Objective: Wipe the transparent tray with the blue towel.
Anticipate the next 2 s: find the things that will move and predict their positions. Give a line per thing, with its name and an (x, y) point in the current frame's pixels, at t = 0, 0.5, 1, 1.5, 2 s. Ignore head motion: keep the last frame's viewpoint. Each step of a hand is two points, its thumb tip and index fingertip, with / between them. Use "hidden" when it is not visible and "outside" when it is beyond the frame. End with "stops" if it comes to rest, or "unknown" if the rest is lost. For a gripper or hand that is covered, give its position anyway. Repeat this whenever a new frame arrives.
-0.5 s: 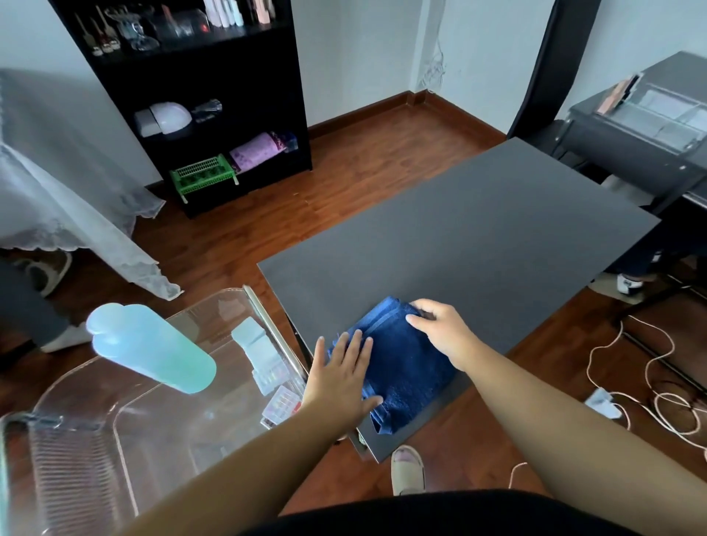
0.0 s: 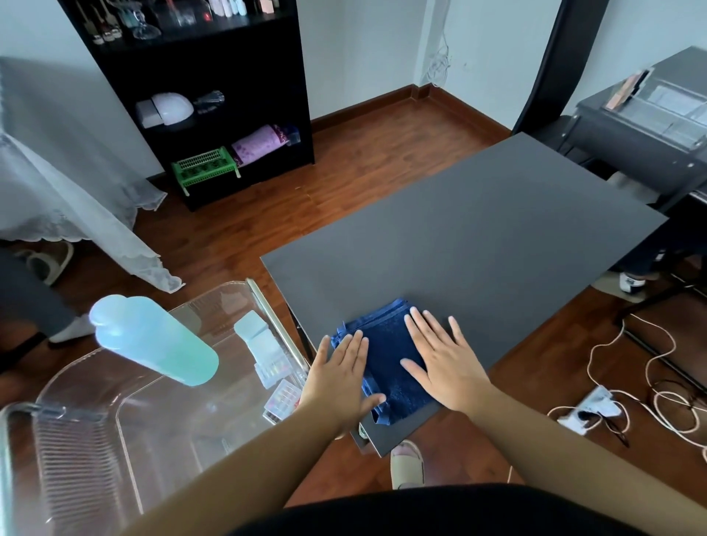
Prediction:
blue towel: (387, 360) (392, 373) (392, 373) hidden hidden
pale blue-green plastic bottle: (155, 340) (155, 340) (155, 340) (140, 347) (92, 381)
left hand: (387, 389)/(367, 333) (312, 340)/(289, 293) (131, 363)/(88, 335) (128, 362)/(92, 324) (73, 404)/(27, 356)
right hand: (405, 358)/(412, 320) (322, 309)/(321, 275) (154, 339)/(153, 287) (136, 350)/(122, 306) (103, 379)/(71, 335)

